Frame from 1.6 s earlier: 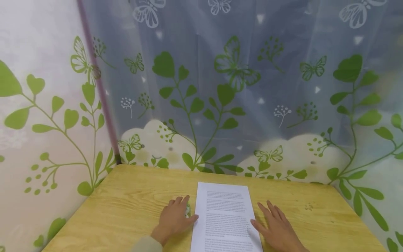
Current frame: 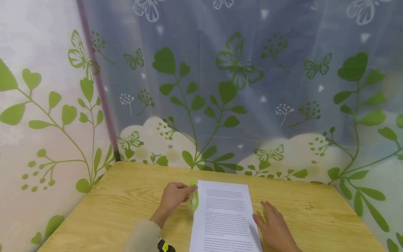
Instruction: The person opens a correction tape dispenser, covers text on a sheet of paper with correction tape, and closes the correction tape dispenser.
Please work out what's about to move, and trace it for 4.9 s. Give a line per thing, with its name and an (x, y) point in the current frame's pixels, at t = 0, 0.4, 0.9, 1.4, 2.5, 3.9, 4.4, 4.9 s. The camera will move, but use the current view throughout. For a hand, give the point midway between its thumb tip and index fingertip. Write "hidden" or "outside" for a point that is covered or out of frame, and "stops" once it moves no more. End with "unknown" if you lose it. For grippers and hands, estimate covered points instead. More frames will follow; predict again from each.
green correction tape dispenser: (193, 198) (199, 193) (212, 196) (225, 199) (235, 202) (236, 196) (251, 189) (248, 194)
left hand: (195, 186) (196, 182) (206, 188) (218, 193) (226, 198) (229, 200) (201, 194) (204, 206)
right hand: (255, 203) (250, 200) (245, 195) (239, 189) (232, 190) (241, 187) (250, 179) (248, 187)

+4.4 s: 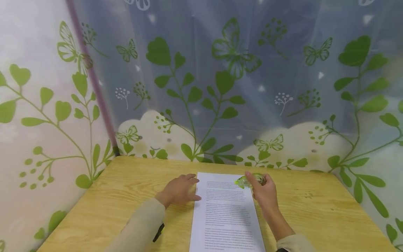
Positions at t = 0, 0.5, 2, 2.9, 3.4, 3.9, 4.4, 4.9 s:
green correction tape dispenser: (250, 181) (248, 186) (217, 196) (217, 196) (217, 197) (220, 197) (221, 196) (224, 197)
left hand: (200, 186) (204, 199) (205, 200) (206, 201) unknown
right hand: (249, 171) (247, 179) (214, 188) (213, 190) (213, 190) (216, 190) (217, 191) (219, 191)

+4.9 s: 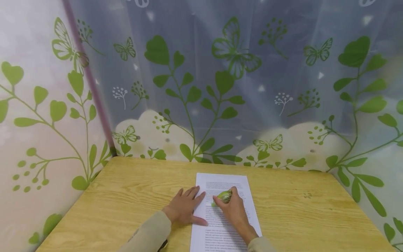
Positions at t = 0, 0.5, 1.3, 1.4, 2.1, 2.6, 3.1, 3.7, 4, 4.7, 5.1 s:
green correction tape dispenser: (224, 197) (226, 198) (230, 198) (230, 198) (234, 197) (237, 198) (241, 197) (246, 198) (247, 198) (251, 199) (253, 198)
right hand: (219, 192) (221, 192) (225, 193) (225, 193) (229, 193) (232, 193) (235, 193) (239, 192) (241, 193) (244, 193) (246, 193)

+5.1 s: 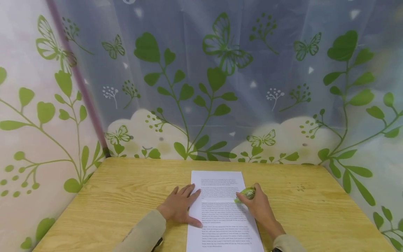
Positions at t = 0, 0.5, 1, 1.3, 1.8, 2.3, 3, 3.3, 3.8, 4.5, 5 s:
green correction tape dispenser: (247, 194) (249, 193) (252, 194) (253, 194) (253, 194) (256, 195) (248, 188) (222, 192) (213, 196) stops
right hand: (241, 189) (243, 188) (245, 189) (246, 189) (246, 190) (250, 187) (243, 181) (219, 183) (210, 188) stops

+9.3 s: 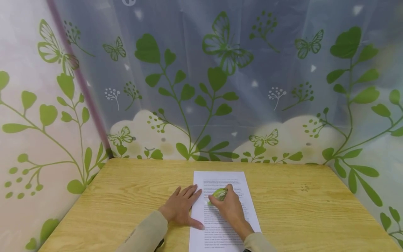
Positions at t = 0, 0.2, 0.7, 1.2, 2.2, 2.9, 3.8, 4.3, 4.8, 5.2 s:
green correction tape dispenser: (219, 195) (220, 195) (221, 195) (223, 195) (227, 196) (229, 195) (234, 196) (236, 196) (238, 196) (240, 196)
right hand: (215, 190) (216, 190) (217, 191) (219, 191) (223, 191) (225, 191) (229, 191) (231, 191) (233, 191) (234, 190)

